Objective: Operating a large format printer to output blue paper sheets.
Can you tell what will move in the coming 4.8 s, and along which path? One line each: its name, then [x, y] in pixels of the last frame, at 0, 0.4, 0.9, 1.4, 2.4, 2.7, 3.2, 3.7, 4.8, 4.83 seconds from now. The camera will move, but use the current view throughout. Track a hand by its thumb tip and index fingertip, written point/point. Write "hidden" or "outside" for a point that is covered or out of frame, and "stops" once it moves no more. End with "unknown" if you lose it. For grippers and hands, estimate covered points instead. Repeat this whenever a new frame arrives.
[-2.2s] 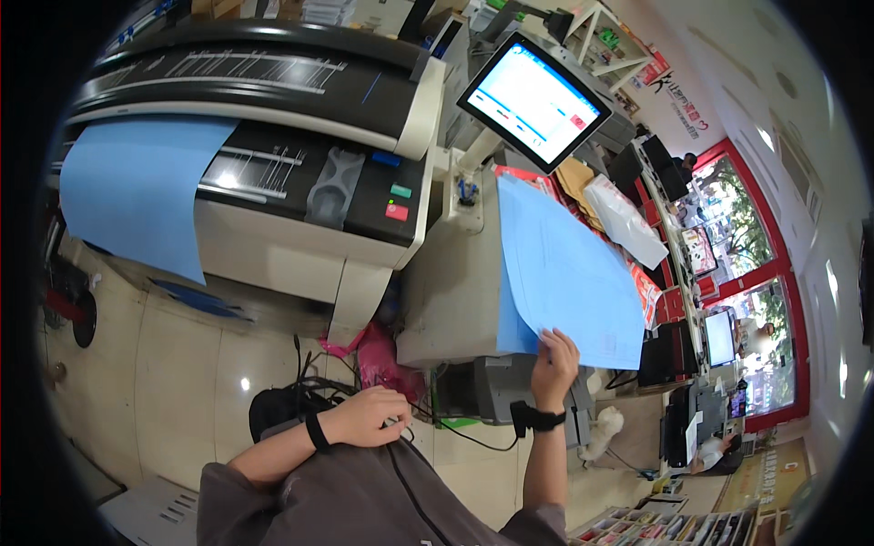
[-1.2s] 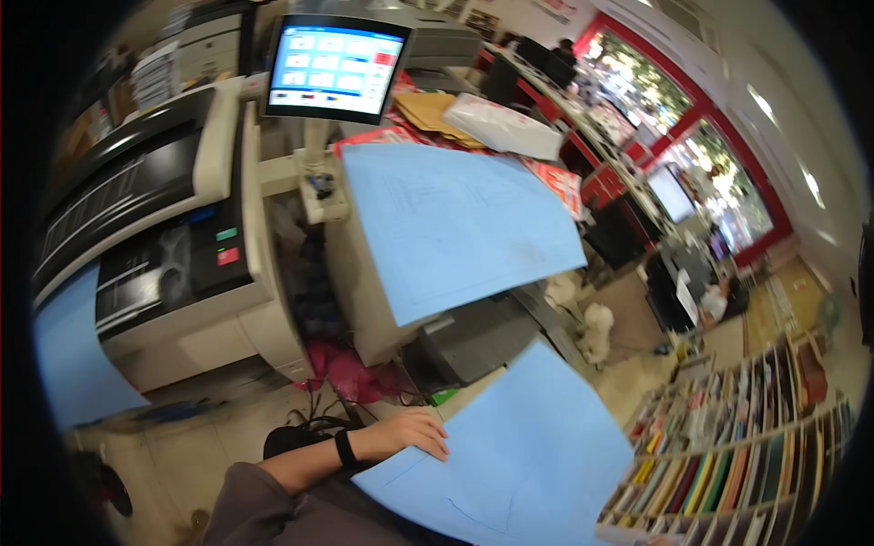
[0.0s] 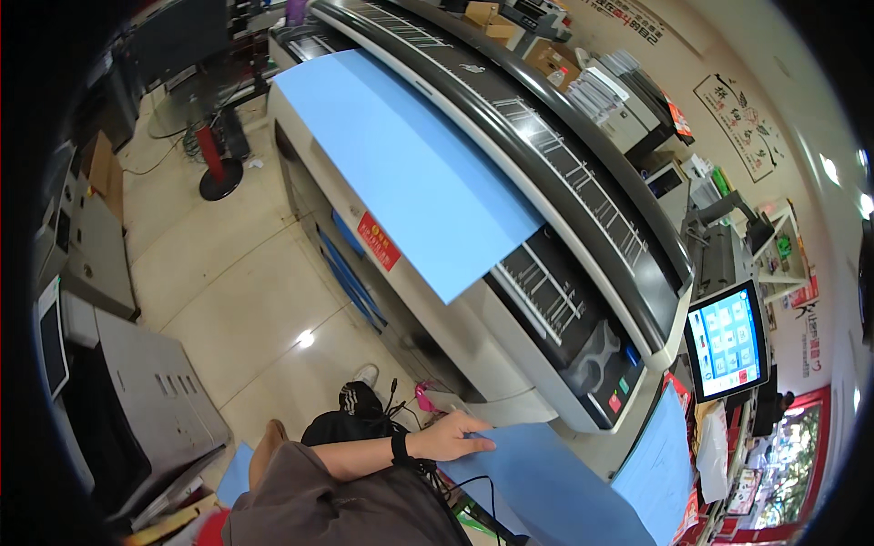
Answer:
large blue paper sheet: [553, 491] [538, 422] [423, 408] [367, 284] [375, 151] [377, 142] [376, 136] [375, 134] [380, 151] [372, 136]
left hand: [490, 448]/[496, 441] [482, 383]/[490, 377] [361, 378]/[369, 371] [273, 243]/[276, 232] [349, 102]/[353, 82] [357, 86]/[362, 72] [348, 94]/[355, 76] [347, 93]/[353, 75] unknown
right hand: outside [617, 501]/[686, 485] [523, 421]/[523, 410] [518, 304]/[516, 325] [432, 251]/[464, 232] [423, 208]/[455, 187] [430, 190]/[461, 175] [427, 186]/[458, 172] stops

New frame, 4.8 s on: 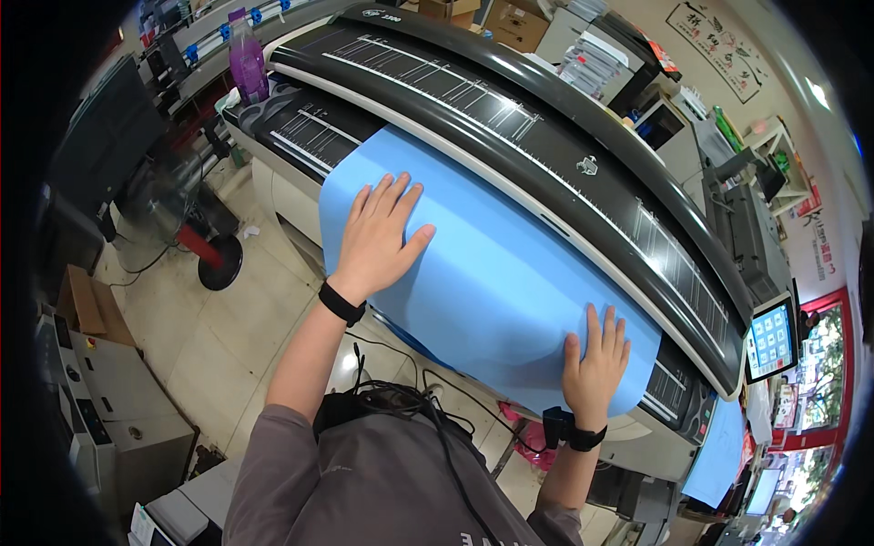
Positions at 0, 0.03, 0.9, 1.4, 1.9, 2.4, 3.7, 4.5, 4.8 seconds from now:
large blue paper sheet: [717, 453] [717, 453] [717, 453] [717, 453] [717, 453] [717, 453] [732, 463] [734, 483] [683, 523]
right hand: [571, 336]/[594, 309] [571, 336]/[594, 309] [578, 325]/[599, 298] [572, 325]/[596, 300] [508, 370]/[541, 345] [490, 477]/[504, 464] [678, 485]/[689, 486] [693, 530]/[693, 527] outside

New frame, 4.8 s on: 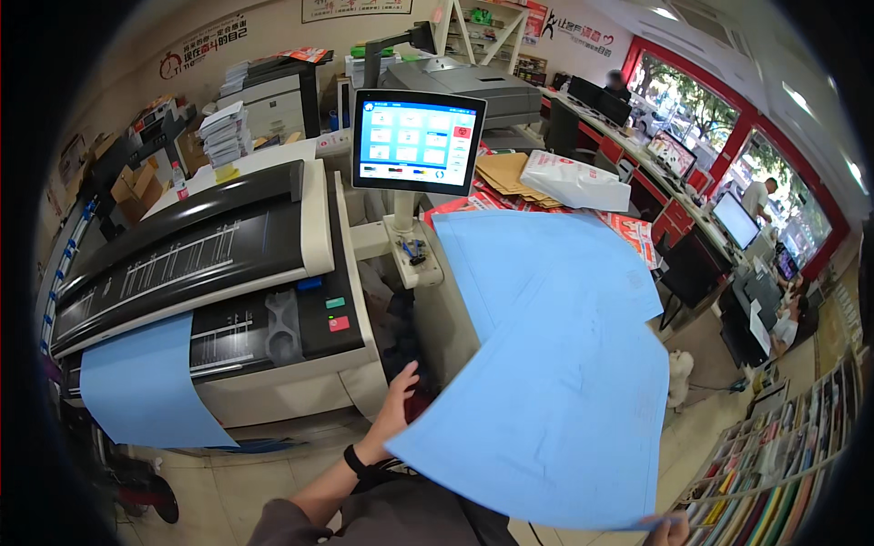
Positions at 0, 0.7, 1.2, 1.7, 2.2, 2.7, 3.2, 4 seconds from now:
large blue paper sheet: [553, 416] [498, 494] [401, 500] [227, 512] [179, 504] [160, 452] [139, 432] [137, 389]
left hand: [438, 427]/[419, 376] [456, 491]/[468, 485] [322, 533]/[318, 522] outside [160, 506]/[157, 503] [157, 480]/[154, 476] [105, 444]/[105, 446] [99, 401]/[87, 386]
right hand: [653, 519]/[652, 517] [617, 446]/[614, 444] [477, 420]/[472, 417] [235, 440]/[240, 431] [182, 466]/[175, 456] [192, 425]/[185, 410] [225, 411]/[230, 410] [217, 377]/[218, 376]

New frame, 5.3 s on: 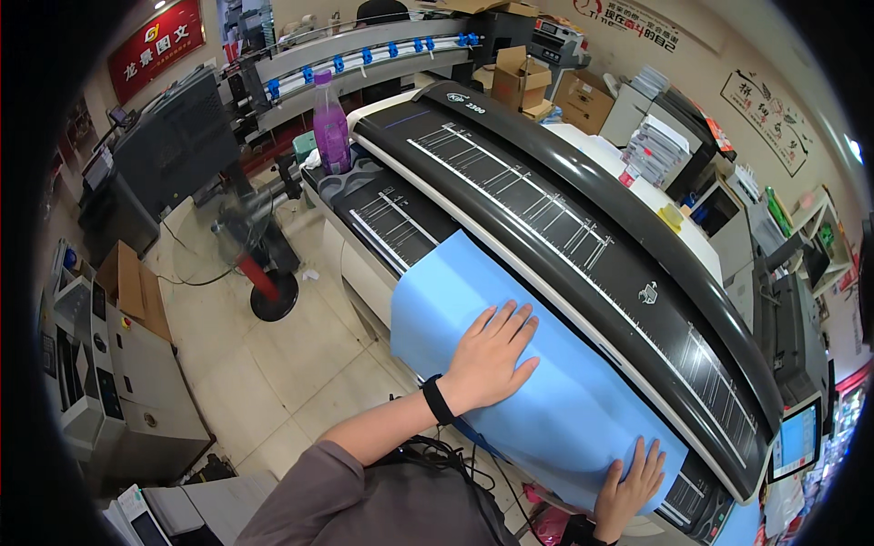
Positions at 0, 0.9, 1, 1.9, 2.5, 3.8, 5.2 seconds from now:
large blue paper sheet: [533, 375] [572, 394] [571, 396] [541, 380] [534, 383] [528, 378] [534, 402]
left hand: [533, 359]/[533, 320] [523, 356]/[527, 320] [522, 355]/[524, 322] [526, 367]/[525, 328] [523, 378]/[525, 334] [366, 196]/[351, 174] [440, 483]/[442, 449]

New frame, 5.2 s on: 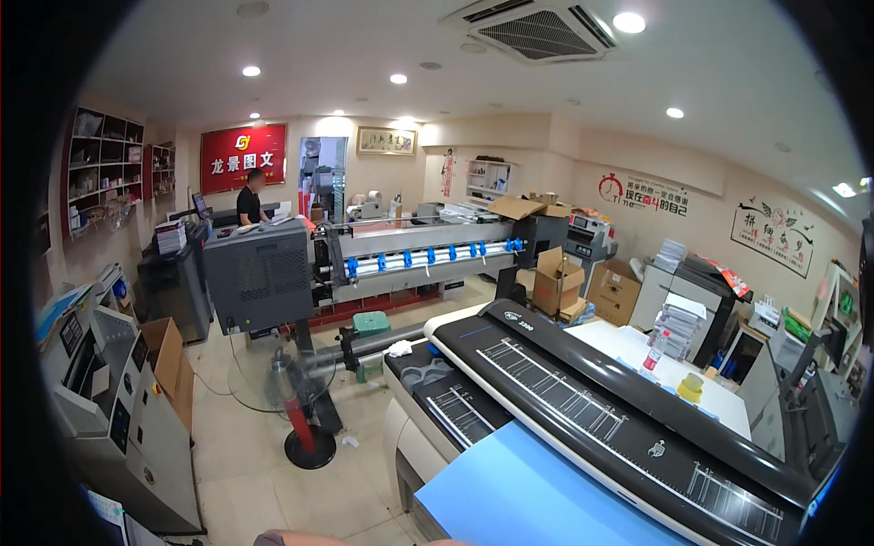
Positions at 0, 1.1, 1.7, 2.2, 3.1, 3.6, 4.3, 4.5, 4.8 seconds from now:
purple drink bottle: hidden outside outside outside [476, 448] [484, 442] [488, 444] [497, 493] [486, 541]
left hand: outside outside outside outside [503, 477]/[523, 471] [525, 451]/[536, 465] [504, 449]/[531, 435] [501, 491]/[521, 459] outside/[489, 518]

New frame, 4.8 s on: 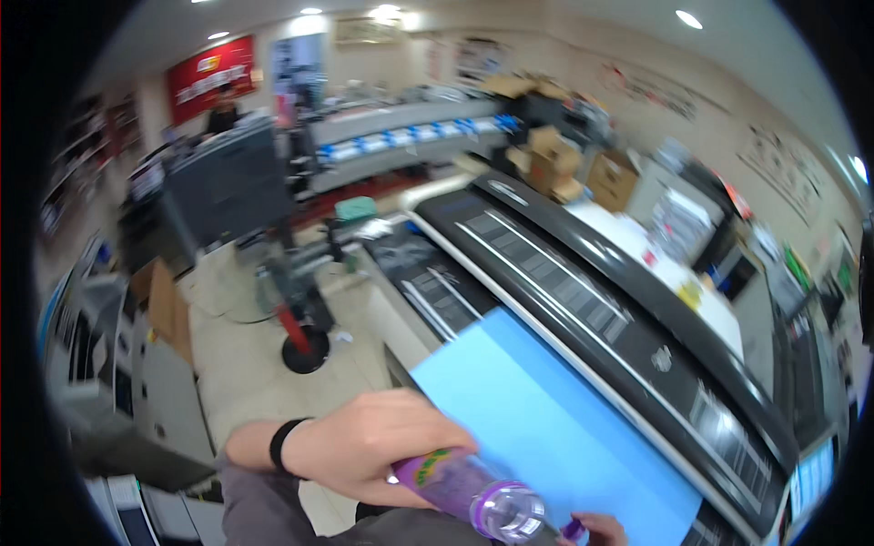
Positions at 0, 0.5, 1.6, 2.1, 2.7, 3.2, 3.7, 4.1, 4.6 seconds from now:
purple drink bottle: [457, 485] [466, 525] outside [356, 534] [252, 396] [280, 315] [350, 229] [405, 212] [405, 210]
purple bottle cap: [574, 530] [548, 534] outside [352, 513] [259, 369] [280, 283] [361, 212] [433, 186] [432, 186]
left hand: [436, 497]/[465, 447] [416, 527]/[450, 510] outside outside/[373, 530] [266, 432]/[266, 393] [293, 358]/[291, 323] [349, 261]/[356, 227] [397, 244]/[399, 211] [344, 260]/[346, 232]
right hand: [558, 536]/[580, 518] [492, 540]/[503, 518] outside [392, 523]/[405, 534] [267, 379]/[278, 383] [284, 306]/[295, 309] [334, 306]/[365, 315] [323, 320]/[342, 331] [318, 312]/[322, 317]

